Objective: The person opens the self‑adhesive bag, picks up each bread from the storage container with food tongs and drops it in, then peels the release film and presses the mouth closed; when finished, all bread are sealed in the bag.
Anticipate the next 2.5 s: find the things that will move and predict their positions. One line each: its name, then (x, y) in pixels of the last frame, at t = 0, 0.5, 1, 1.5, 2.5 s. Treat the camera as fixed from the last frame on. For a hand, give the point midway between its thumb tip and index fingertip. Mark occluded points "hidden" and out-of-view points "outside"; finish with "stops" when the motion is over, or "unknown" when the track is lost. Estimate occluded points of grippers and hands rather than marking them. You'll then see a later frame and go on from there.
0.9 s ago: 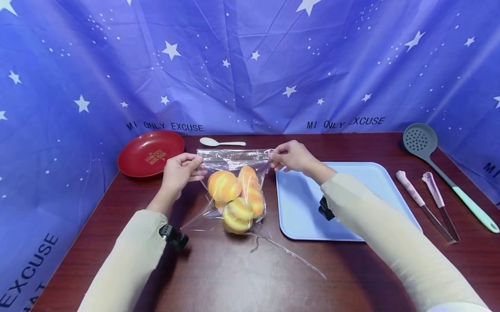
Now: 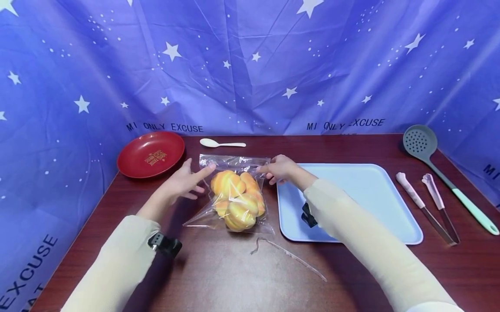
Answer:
left hand: (204, 162) (216, 171) (216, 176) (216, 179) (214, 169)
right hand: (265, 169) (265, 171) (255, 182) (257, 178) (266, 177)

